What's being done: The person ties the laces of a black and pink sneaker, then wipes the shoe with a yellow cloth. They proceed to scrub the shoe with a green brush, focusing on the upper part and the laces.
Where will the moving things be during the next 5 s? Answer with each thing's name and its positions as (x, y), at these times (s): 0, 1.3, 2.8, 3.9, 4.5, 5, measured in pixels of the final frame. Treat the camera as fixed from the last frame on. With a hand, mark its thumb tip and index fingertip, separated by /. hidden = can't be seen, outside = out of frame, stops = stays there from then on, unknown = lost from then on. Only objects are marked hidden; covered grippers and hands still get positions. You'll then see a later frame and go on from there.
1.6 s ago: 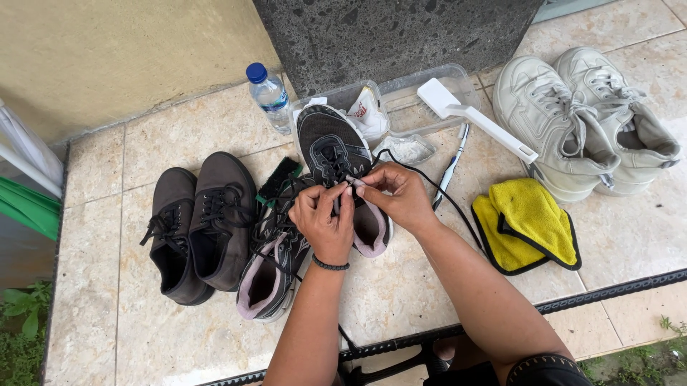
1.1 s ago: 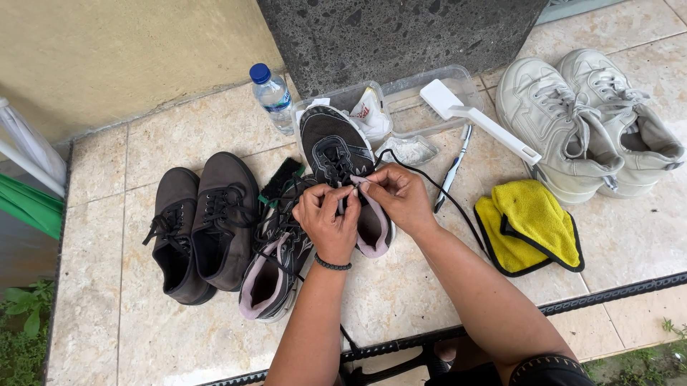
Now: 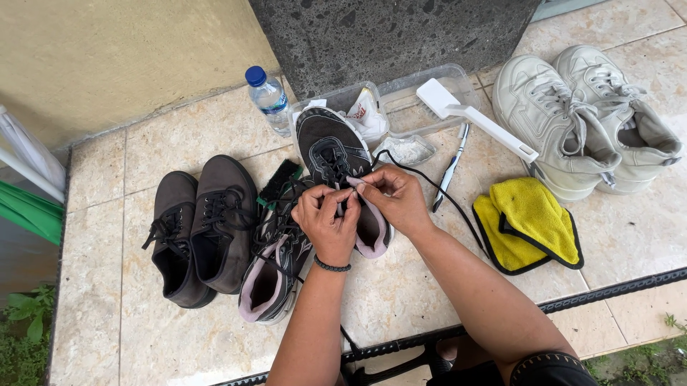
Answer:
black shoelace: (347, 180) (345, 179) (346, 178) (351, 175) (360, 177) (379, 168)
right hand: (358, 187)/(360, 182) (363, 181)/(362, 182) (363, 180)/(361, 178) (371, 170)/(369, 171) (366, 176)/(360, 174) (394, 158)/(386, 160)

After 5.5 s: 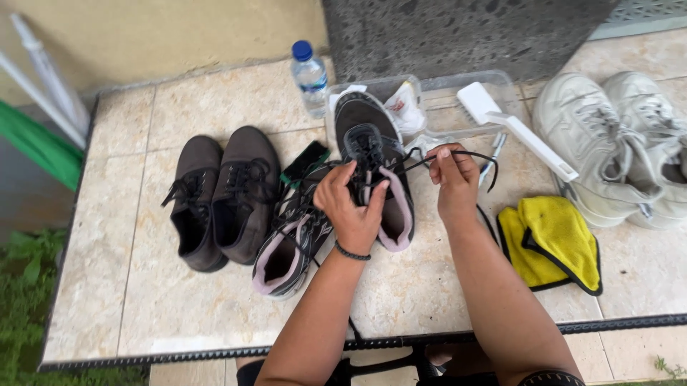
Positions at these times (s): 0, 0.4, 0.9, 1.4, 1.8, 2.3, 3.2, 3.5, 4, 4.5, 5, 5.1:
black shoelace: (413, 164) (409, 169) (410, 173) (381, 166) (383, 166) (386, 165) (392, 183) (385, 181) (370, 173) (371, 174) stops
left hand: (385, 181)/(356, 165) (376, 184)/(355, 169) (372, 182)/(364, 172) (371, 182)/(387, 171) (374, 182)/(380, 169) (374, 184)/(374, 170) (389, 190)/(392, 182) (380, 189)/(383, 184) (308, 193)/(316, 193) (356, 182)/(355, 173) (381, 181)/(378, 178) (380, 181)/(377, 178)
right hand: (444, 148)/(432, 154) (436, 152)/(430, 160) (437, 162)/(436, 188) (413, 173)/(405, 157) (406, 162)/(408, 183) (403, 158)/(405, 164) (380, 188)/(370, 183) (378, 187)/(370, 184) (412, 164)/(401, 164) (400, 181)/(404, 152) (381, 189)/(385, 175) (381, 188)/(383, 178)

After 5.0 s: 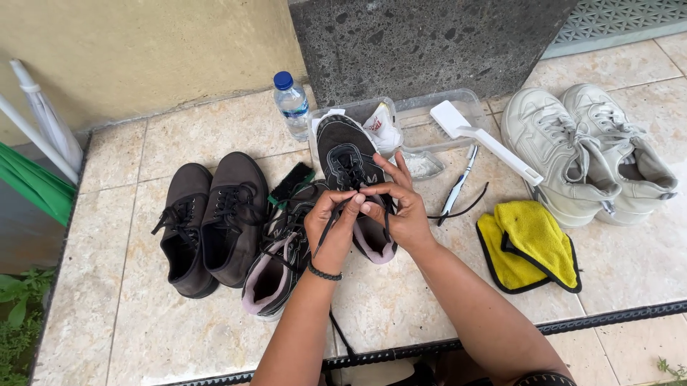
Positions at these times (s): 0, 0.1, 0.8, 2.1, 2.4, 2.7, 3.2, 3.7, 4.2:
left hand: (358, 195)/(356, 193) (358, 195)/(355, 193) (327, 206)/(322, 205) (348, 202)/(346, 205) (338, 202)/(344, 205) (340, 202)/(345, 205) (345, 201)/(348, 196) (330, 202)/(338, 201) (310, 205)/(319, 205)
right hand: (360, 204)/(363, 190) (360, 203)/(361, 193) (371, 198)/(372, 179) (361, 203)/(364, 199) (363, 203)/(367, 199) (359, 205)/(364, 202) (356, 203)/(359, 198) (358, 205)/(357, 200) (370, 200)/(368, 197)

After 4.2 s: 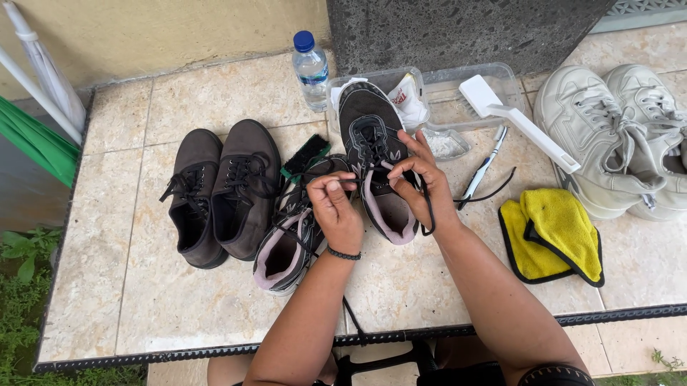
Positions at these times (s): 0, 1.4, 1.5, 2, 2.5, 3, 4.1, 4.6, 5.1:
left hand: (328, 181)/(337, 181) (349, 178)/(362, 168) (325, 186)/(340, 175) (333, 180)/(345, 175) (362, 178)/(365, 170) (337, 182)/(350, 183) (385, 186)/(357, 173) (361, 201)/(357, 193) (357, 199)/(354, 201)
right hand: (391, 179)/(390, 175) (390, 184)/(390, 173) (391, 184)/(391, 163) (398, 190)/(395, 156) (391, 173)/(400, 167) (390, 178)/(401, 168) (388, 187)/(401, 165) (396, 185)/(408, 180) (392, 187)/(409, 182)

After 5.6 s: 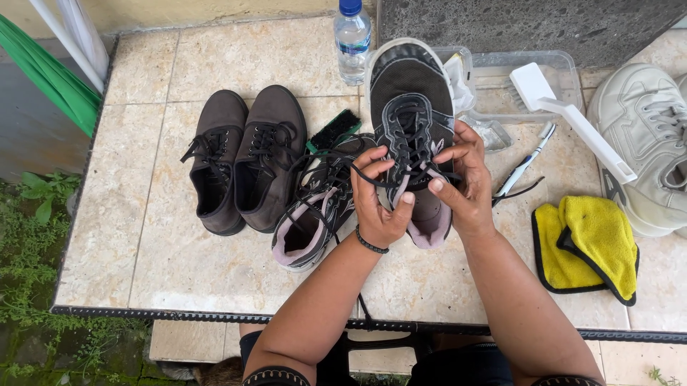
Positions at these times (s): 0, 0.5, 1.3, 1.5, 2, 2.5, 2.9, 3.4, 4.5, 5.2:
black and pink sneaker: (413, 140) (405, 141) (408, 171) (412, 180) (411, 203) (408, 217) (411, 239) stops
black shoelace: (410, 160) (405, 150) (410, 169) (413, 174) (414, 187) (416, 192) (426, 202) (418, 215) (442, 172) (437, 186)
left hand: (409, 190)/(391, 163) (376, 163)/(391, 143) (382, 161)/(393, 164) (384, 162)/(394, 172) (398, 175)/(398, 188) (407, 172)/(395, 200) (416, 181)/(402, 207) (381, 202)/(402, 202) (452, 179)/(448, 212) (434, 167)/(448, 184)
right hand: (430, 181)/(440, 162) (434, 160)/(429, 158) (430, 158)/(434, 178) (446, 148)/(452, 176) (434, 163)/(456, 183) (430, 169)/(443, 186) (443, 190)/(447, 206) (444, 237)/(449, 240) (491, 146)/(460, 125) (437, 191)/(452, 181)

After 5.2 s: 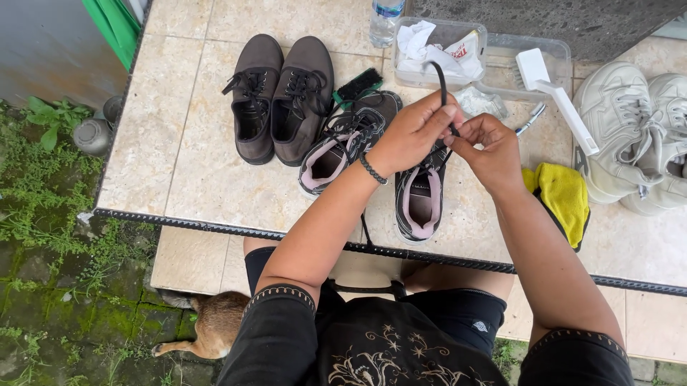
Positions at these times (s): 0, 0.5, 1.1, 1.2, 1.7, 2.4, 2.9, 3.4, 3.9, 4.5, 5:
black shoelace: (448, 129) (434, 133) (422, 164) (421, 164) (427, 168) (436, 163) (439, 157) (431, 154) (432, 156) (430, 164) (419, 164)
left hand: (452, 106)/(459, 122) (415, 110)/(418, 133) (337, 136)/(321, 157) (369, 151)/(352, 168) (409, 168)/(408, 168) (421, 145)/(430, 152) (444, 163)/(443, 158) (432, 149)/(434, 156) (429, 165)/(431, 153) (432, 171)/(427, 163) (400, 165)/(394, 168)
right hand: (445, 138)/(458, 131) (509, 136)/(524, 135) (510, 180)/(519, 180) (482, 178)/(486, 172) (450, 170)/(449, 168) (464, 152)/(456, 163) (452, 139)/(448, 148) (432, 157)/(440, 147) (438, 149)/(439, 143) (444, 160)/(434, 161) (447, 166)/(442, 162)

